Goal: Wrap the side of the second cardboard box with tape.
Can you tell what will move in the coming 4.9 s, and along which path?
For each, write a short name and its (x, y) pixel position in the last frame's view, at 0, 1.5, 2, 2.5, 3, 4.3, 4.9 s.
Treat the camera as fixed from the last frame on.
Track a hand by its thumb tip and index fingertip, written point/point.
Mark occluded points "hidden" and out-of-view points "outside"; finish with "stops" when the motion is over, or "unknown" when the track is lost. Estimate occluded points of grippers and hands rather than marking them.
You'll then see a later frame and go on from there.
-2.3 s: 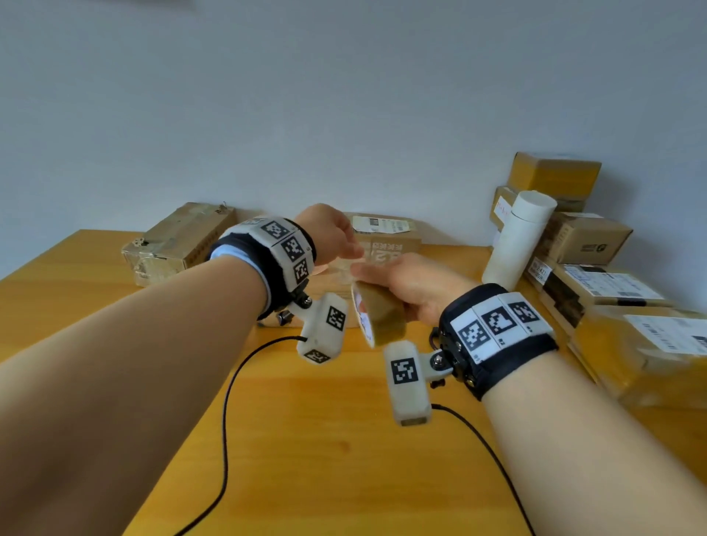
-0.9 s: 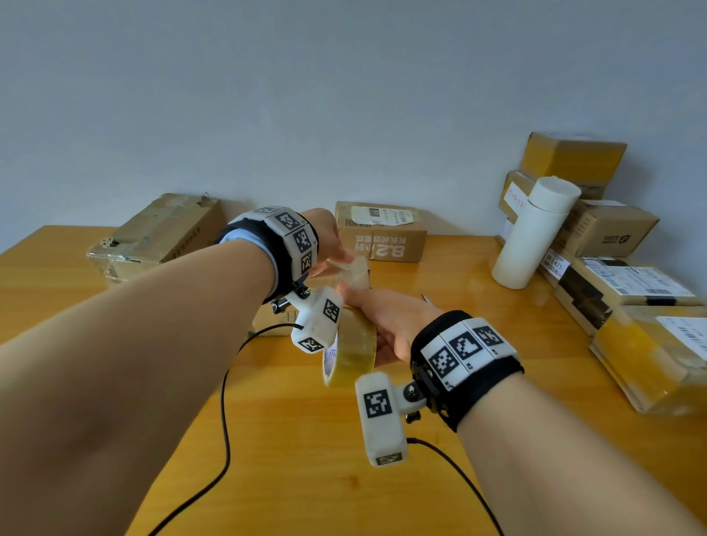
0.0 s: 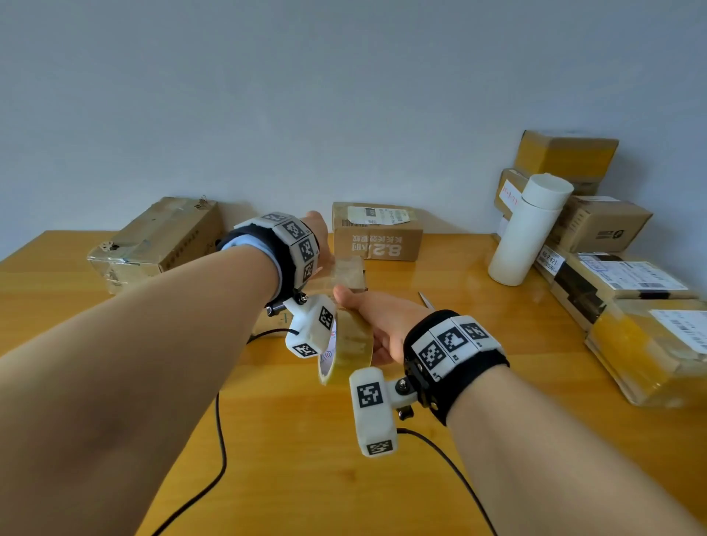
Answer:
roll of clear tan packing tape: (346, 346) (357, 340) (377, 287) (360, 277) (354, 273) (369, 312) (364, 339)
small cardboard box with orange-printed tape: (336, 284) (320, 309) (326, 298) (326, 311) (334, 326) (318, 318) (320, 280)
left hand: (337, 259)/(312, 236) (307, 293)/(363, 272) (315, 265)/(358, 243) (317, 285)/(338, 264) (335, 336)/(342, 282) (325, 318)/(354, 262) (351, 285)/(348, 290)
right hand: (332, 289)/(333, 322) (332, 309)/(339, 319) (351, 234)/(357, 246) (355, 234)/(350, 246) (352, 241)/(361, 243) (360, 268)/(360, 269) (367, 279)/(368, 298)

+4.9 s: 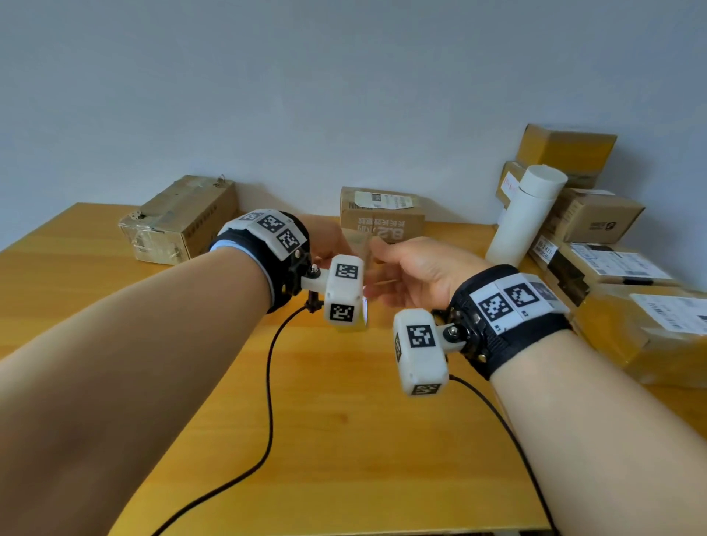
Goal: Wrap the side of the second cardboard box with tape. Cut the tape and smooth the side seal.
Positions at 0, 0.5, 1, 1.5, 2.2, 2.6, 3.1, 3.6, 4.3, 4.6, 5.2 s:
roll of clear tan packing tape: (362, 304) (353, 310) (350, 311) (343, 305) (331, 308) (330, 312) (322, 313) (323, 323) (300, 312) (285, 309) (279, 312)
small cardboard box with orange-printed tape: (351, 245) (351, 245) (351, 245) (351, 245) (351, 245) (351, 245) (351, 245) (351, 245) (351, 245) (306, 253) (320, 260)
black-handled scissors: hidden (438, 304) (428, 310) (400, 305) (379, 297) (353, 288) (340, 283) (354, 242) (396, 313) stops
left hand: (353, 256)/(350, 260) (346, 270)/(342, 276) (346, 273)/(343, 274) (333, 270)/(326, 269) (318, 271)/(315, 273) (316, 277)/(318, 279) (308, 280)/(305, 284) (308, 289)/(309, 276) (282, 276)/(281, 270) (268, 274)/(272, 268) (260, 272)/(264, 262)
right hand: (367, 249)/(367, 267) (446, 317)/(458, 313) (442, 325)/(449, 323) (410, 321)/(399, 312) (385, 293)/(387, 303) (360, 281)/(364, 297) (349, 278)/(357, 284) (364, 229)/(355, 253) (397, 273)/(398, 277) (315, 262)/(337, 250) (358, 274)/(354, 240)

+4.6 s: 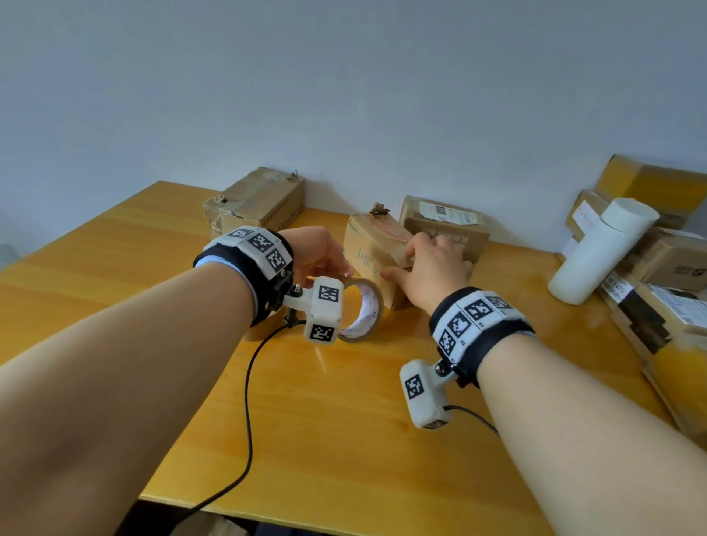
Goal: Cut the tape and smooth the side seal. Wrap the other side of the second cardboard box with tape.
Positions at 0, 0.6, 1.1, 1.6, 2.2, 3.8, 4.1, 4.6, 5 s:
roll of clear tan packing tape: (356, 308) (349, 310) (352, 320) (355, 326) (356, 325) hidden (339, 337) (368, 321) (394, 294)
small cardboard box with orange-printed tape: (380, 256) (387, 266) (401, 277) (418, 295) (423, 295) (432, 297) (440, 309) stops
left hand: (343, 272)/(349, 267) (336, 269)/(341, 260) (343, 278)/(362, 254) (358, 292)/(391, 271) (355, 283)/(387, 260) unknown
right hand: (386, 267)/(408, 258) (423, 284)/(423, 251) (429, 265)/(415, 245) (404, 235)/(402, 253) (397, 263)/(390, 263) (410, 275)/(386, 278) (423, 262)/(406, 246) (404, 244)/(399, 268) (365, 285)/(370, 295)

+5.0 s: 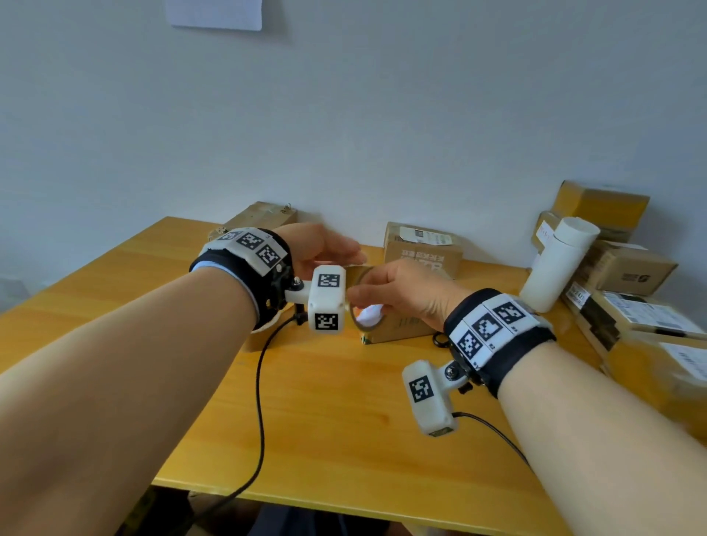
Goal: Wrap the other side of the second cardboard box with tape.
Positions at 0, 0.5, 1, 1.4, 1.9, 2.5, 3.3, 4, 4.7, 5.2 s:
roll of clear tan packing tape: (370, 301) (393, 258) (420, 310) (439, 323) (416, 296) (427, 307) (423, 310) (424, 323) stops
small cardboard box with orange-printed tape: (402, 316) (402, 316) (402, 316) (395, 295) (384, 300) stops
left hand: (355, 251)/(359, 254) (363, 219)/(363, 217) (368, 253)/(361, 250) (375, 276)/(372, 275) (357, 261)/(351, 265) (347, 272)/(344, 275) (349, 279)/(346, 276) (356, 279)/(350, 283) (364, 282)/(353, 288) (356, 272)/(353, 281)
right hand: (344, 293)/(350, 302) (399, 215)/(405, 244) (384, 266)/(400, 286) (410, 290)/(420, 307) (402, 305)/(406, 275) (407, 297)/(395, 286) (404, 302)/(395, 291) (408, 314)/(398, 302) (405, 319)/(398, 304) (401, 320)/(396, 307)

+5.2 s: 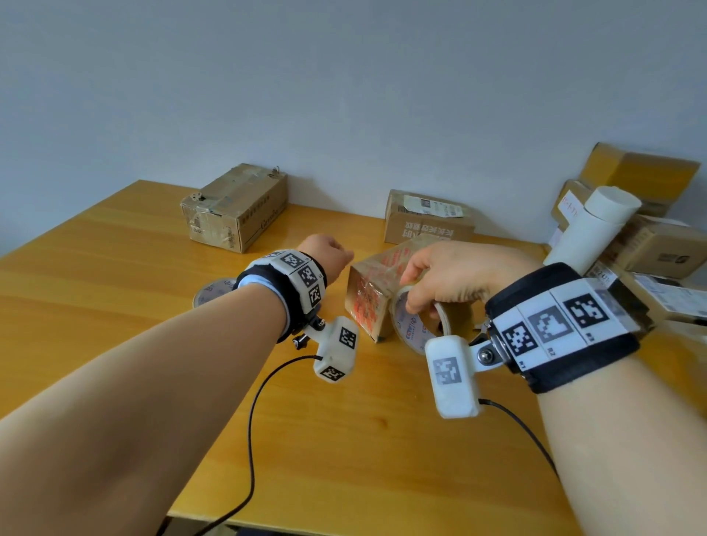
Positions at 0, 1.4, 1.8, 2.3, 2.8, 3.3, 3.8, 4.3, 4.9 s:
roll of clear tan packing tape: (429, 318) (406, 322) (402, 324) (403, 312) (410, 349) (392, 342) (388, 325) stops
small cardboard box with orange-printed tape: (388, 286) (392, 290) (391, 289) (408, 283) (417, 285) (417, 279) (433, 281) stops
left hand: (353, 249)/(349, 259) (354, 267)/(368, 238) (373, 316)/(385, 245) (375, 324)/(385, 248) (373, 303)/(395, 246) (374, 290)/(402, 248) (370, 289)/(358, 222) (375, 265)/(363, 286) (384, 297)/(384, 299)
right hand: (406, 310)/(400, 294) (384, 311)/(388, 285) (377, 311)/(386, 297) (394, 258)/(403, 265) (385, 300)/(403, 310) (381, 298)/(388, 310) (399, 277)/(392, 300) (405, 302)/(401, 309) (418, 292)/(413, 310)

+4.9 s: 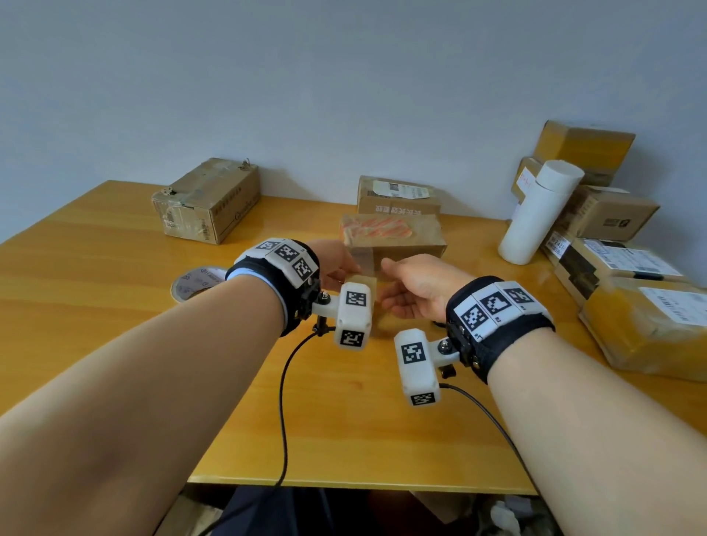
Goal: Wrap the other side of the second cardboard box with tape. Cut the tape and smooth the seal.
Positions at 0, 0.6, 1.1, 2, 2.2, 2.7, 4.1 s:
roll of clear tan packing tape: (362, 301) (359, 284) (357, 282) (338, 278) (334, 281) (333, 285) (310, 282)
black-handled scissors: (425, 300) (425, 300) (439, 321) (399, 264) (384, 257) (366, 242) (360, 260)
left hand: (354, 273)/(355, 275) (358, 262)/(353, 267) (358, 262)/(352, 267) (339, 254)/(334, 257) (341, 256)/(334, 259) (332, 256)/(331, 256) (311, 262)/(310, 260)
right hand: (385, 266)/(381, 283) (438, 296)/(443, 300) (423, 316)/(452, 312) (404, 278)/(405, 281) (393, 267)/(391, 271) (377, 250)/(377, 257) (366, 268)/(366, 273)

